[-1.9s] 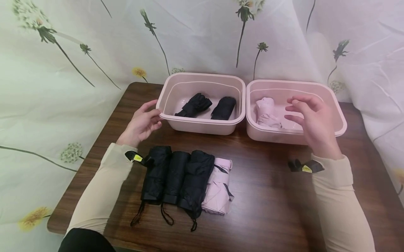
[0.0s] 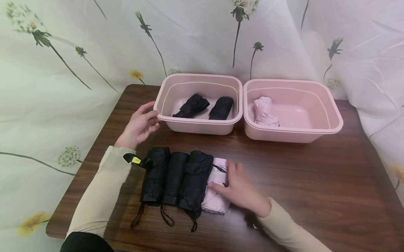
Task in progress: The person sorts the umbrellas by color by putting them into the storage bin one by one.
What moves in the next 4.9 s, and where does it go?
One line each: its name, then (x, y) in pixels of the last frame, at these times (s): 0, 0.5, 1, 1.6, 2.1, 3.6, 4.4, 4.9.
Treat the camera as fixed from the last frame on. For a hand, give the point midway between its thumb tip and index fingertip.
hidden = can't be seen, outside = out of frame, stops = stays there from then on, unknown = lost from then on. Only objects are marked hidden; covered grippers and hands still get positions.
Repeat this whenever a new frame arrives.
pink folded umbrella: (217, 186) (218, 185) (229, 182) (230, 182) (229, 183) (238, 176) (264, 155) (298, 129)
right hand: (211, 170) (210, 173) (222, 175) (222, 178) (221, 180) (229, 172) (253, 150) (289, 126)

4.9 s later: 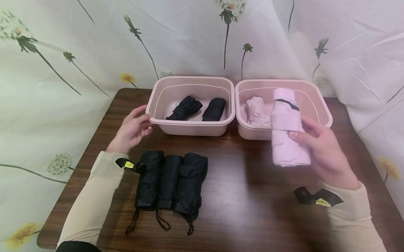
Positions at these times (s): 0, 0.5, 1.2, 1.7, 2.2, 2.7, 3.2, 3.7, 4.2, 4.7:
pink folded umbrella: (288, 128) (317, 112) (310, 106) (300, 104) (295, 104) (272, 115) stops
right hand: (280, 126) (309, 111) (302, 105) (295, 98) (292, 98) (294, 101) (286, 103) (243, 131) (195, 175) (184, 181)

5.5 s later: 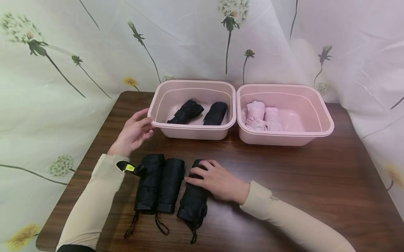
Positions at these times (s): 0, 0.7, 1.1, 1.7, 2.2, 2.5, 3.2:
large black folded umbrella: (195, 193) (202, 197) (204, 198) (206, 197) (207, 190) (213, 181) (240, 140)
right hand: (188, 182) (195, 185) (198, 187) (201, 189) (202, 183) (210, 173) (238, 136)

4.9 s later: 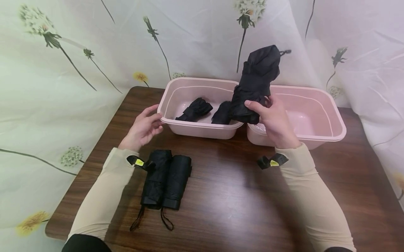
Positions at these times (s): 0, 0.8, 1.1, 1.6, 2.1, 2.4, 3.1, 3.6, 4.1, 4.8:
large black folded umbrella: (254, 85) (237, 92) (234, 94) (230, 97) (208, 106) stops
slim black folded umbrella: (177, 182) (177, 182) (177, 182) (177, 182) (177, 182) (177, 182) (177, 182) (177, 182) (177, 183) (189, 193)
right hand: (241, 96) (232, 98) (231, 98) (228, 99) (224, 108) (219, 111) (181, 155) (171, 181) (171, 178) (179, 185)

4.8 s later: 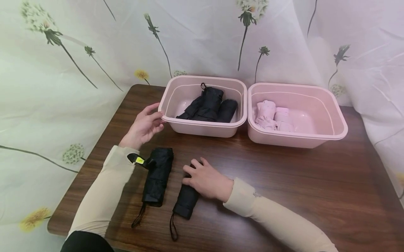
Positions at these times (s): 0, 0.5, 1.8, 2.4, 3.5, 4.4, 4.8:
slim black folded umbrella: (190, 190) (197, 197) (208, 197) (213, 193) (214, 174) (222, 148) (236, 130)
right hand: (180, 182) (189, 191) (199, 198) (204, 193) (208, 175) (215, 152) (226, 132)

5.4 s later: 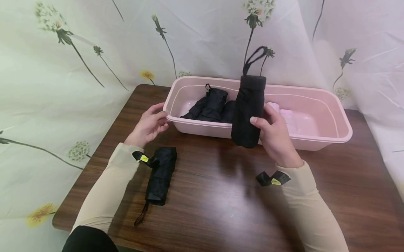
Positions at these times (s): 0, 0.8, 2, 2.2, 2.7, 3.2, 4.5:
slim black folded umbrella: (249, 111) (243, 101) (231, 108) stops
right hand: (242, 110) (238, 99) (238, 99) (237, 100) (215, 116) (176, 160) (156, 172)

